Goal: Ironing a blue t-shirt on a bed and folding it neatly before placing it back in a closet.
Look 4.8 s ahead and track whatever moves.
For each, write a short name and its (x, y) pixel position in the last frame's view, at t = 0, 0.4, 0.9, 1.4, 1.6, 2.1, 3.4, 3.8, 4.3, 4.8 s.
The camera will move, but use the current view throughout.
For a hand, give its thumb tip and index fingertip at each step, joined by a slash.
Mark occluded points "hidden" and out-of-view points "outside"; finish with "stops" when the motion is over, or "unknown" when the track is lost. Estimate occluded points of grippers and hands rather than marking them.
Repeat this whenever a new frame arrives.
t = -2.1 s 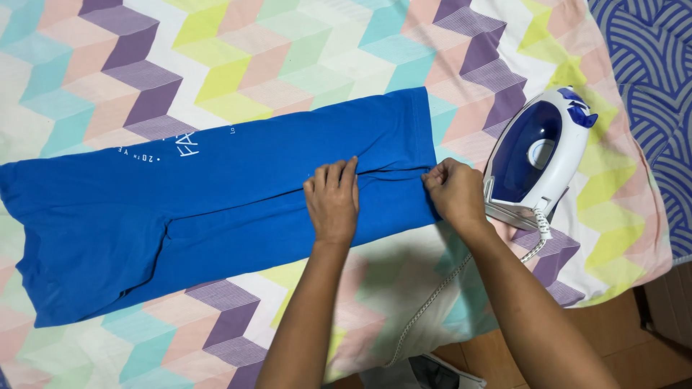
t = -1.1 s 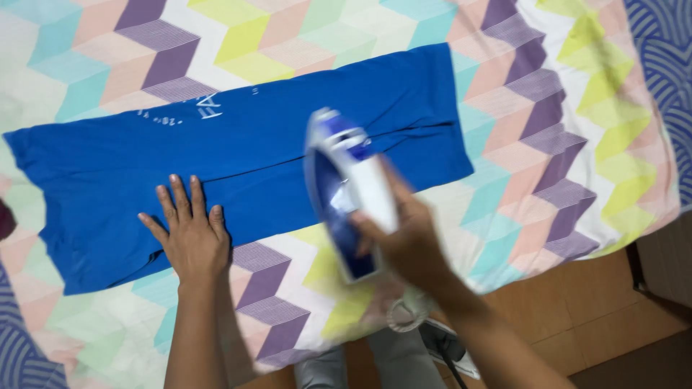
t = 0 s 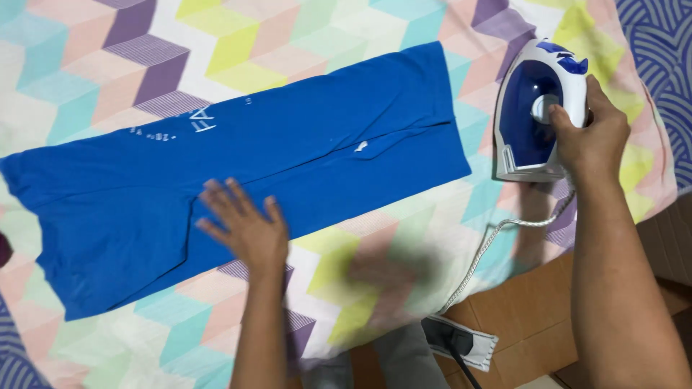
blue printed t-shirt: (243, 173) (243, 173) (252, 177) (207, 197) (221, 200) (227, 209) (113, 253) (130, 268) (35, 277) (227, 261)
blue and white iron: (541, 111) (528, 144) stops
left hand: (271, 198)/(226, 178) (427, 120)/(398, 83) (403, 116)/(397, 88) (248, 206)/(270, 211) (227, 202)/(255, 174) (265, 194)/(251, 177) (87, 299)/(73, 248) (83, 315)/(57, 275) (25, 272)/(89, 239) (157, 303)/(159, 290)
right hand: (554, 110)/(582, 77) (431, 181)/(466, 163) (478, 107)/(418, 95) (251, 181)/(260, 140) (223, 196)/(240, 155) (307, 125)/(308, 98) (186, 251)/(194, 221) (175, 254)/(208, 234) (117, 370)/(19, 345) (297, 304)/(321, 269)

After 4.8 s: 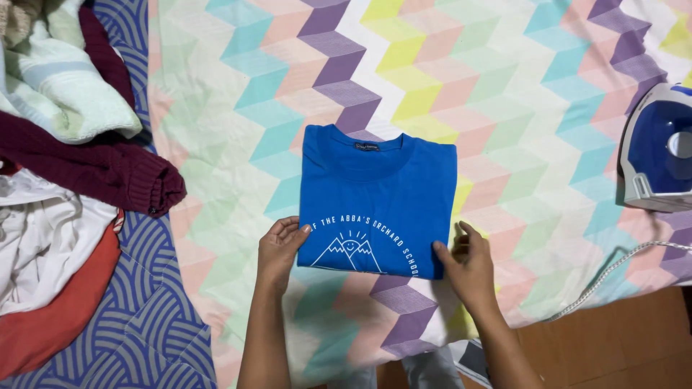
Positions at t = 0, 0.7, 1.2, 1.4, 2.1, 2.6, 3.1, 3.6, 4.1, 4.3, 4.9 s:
blue printed t-shirt: (376, 202) (397, 225) (410, 223) (410, 223) (406, 226) (407, 217) (407, 217) (407, 217) (403, 210) (399, 206) (419, 182)
blue and white iron: (662, 148) (662, 148) (662, 148) (662, 148) (662, 148) (662, 148) (662, 148) (662, 148) (662, 148) (662, 148) outside
left hand: (308, 230)/(304, 221) (371, 241)/(355, 213) (393, 219)/(384, 191) (389, 252)/(377, 225) (355, 296)/(343, 288) (401, 225)/(391, 197) (389, 206)/(371, 180) (349, 248)/(322, 238) (363, 246)/(359, 238) (370, 262)/(361, 267) (546, 172)/(522, 142)
right hand: (432, 251)/(456, 225) (410, 235)/(425, 206) (431, 192)/(453, 163) (430, 230)/(459, 197) (471, 274)/(479, 274) (402, 222)/(409, 187) (437, 185)/(455, 157) (465, 246)/(488, 224) (460, 224)/(458, 209) (475, 253)/(469, 247) outside

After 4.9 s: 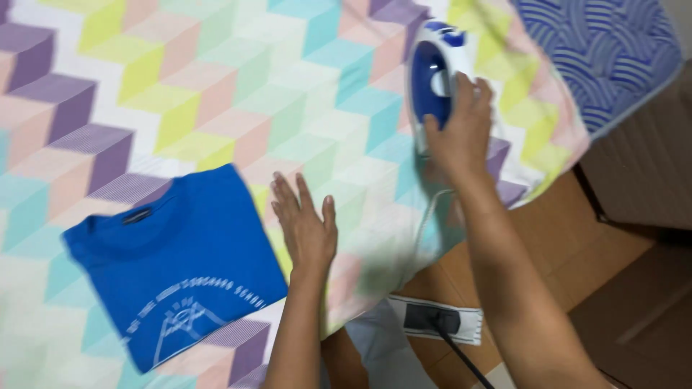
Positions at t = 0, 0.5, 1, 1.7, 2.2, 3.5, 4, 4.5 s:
blue printed t-shirt: (182, 265) (182, 265) (182, 265) (182, 265) (182, 265) (182, 265) (182, 265) (221, 327)
blue and white iron: (441, 89) (401, 168) (282, 324) (298, 309) (285, 320) outside (398, 265) (346, 295)
left hand: (330, 198)/(297, 176) (325, 176)/(324, 163) (247, 307)/(231, 277) (238, 340)/(225, 308) outside/(141, 380) outside outside outside/(173, 384)
right hand: (430, 120)/(462, 73) (409, 165)/(397, 159) (278, 333)/(277, 335) (281, 314)/(285, 322) (245, 345)/(253, 333) outside (374, 279)/(387, 284) (286, 315)/(316, 296)

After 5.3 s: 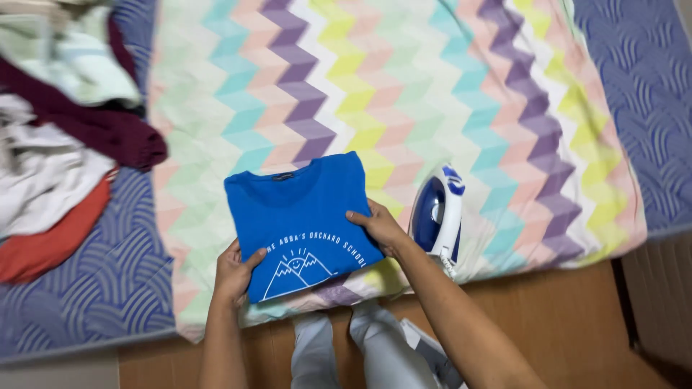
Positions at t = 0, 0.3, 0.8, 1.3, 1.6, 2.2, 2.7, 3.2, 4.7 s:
blue printed t-shirt: (303, 227) (174, 337) outside outside outside outside outside outside outside
left hand: (265, 249)/(259, 231) outside/(134, 380) outside outside outside outside outside outside outside
right hand: (346, 214)/(344, 201) (233, 293)/(225, 265) outside outside outside outside outside outside outside

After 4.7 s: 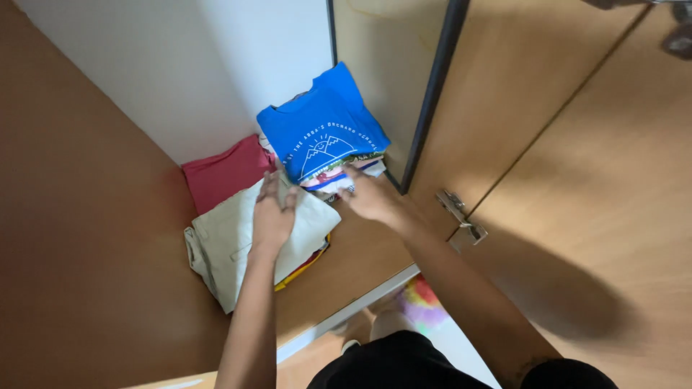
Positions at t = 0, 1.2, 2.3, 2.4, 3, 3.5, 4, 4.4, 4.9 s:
left hand: (294, 190)/(273, 168) outside outside outside outside outside unknown
right hand: (340, 190)/(344, 165) outside outside outside outside outside unknown

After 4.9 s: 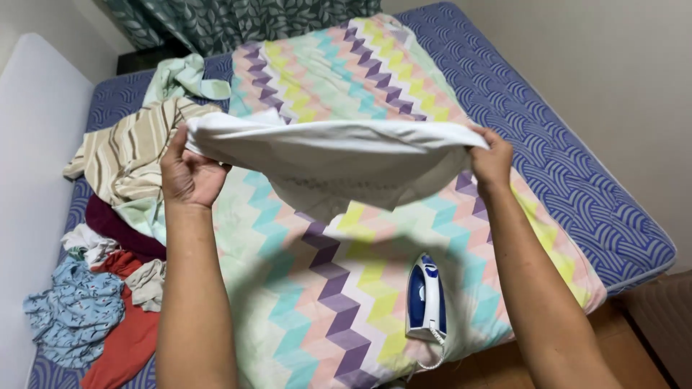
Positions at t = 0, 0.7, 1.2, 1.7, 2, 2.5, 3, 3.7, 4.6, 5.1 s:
white t-shirt with gray pattern: (341, 160) (338, 228) (338, 237) (335, 228) (333, 228) (339, 224) (310, 174) (315, 172) (333, 216) (332, 216)
left hand: (184, 126)/(206, 120) (300, 296)/(288, 274) (290, 284)/(287, 278) (264, 271)/(262, 272) (258, 259)/(257, 262) (261, 262)/(265, 265) (214, 159)/(209, 157) (227, 268)/(221, 257) (277, 320)/(279, 323) (277, 317)/(269, 321)
right hand: (469, 146)/(465, 132) (413, 267)/(423, 258) (410, 260)/(411, 259) (384, 262)/(393, 264) (416, 208)/(410, 207) (386, 223)/(398, 227) (403, 124)/(411, 128) (433, 200)/(438, 188) (455, 249)/(462, 245) (361, 311)/(362, 309)

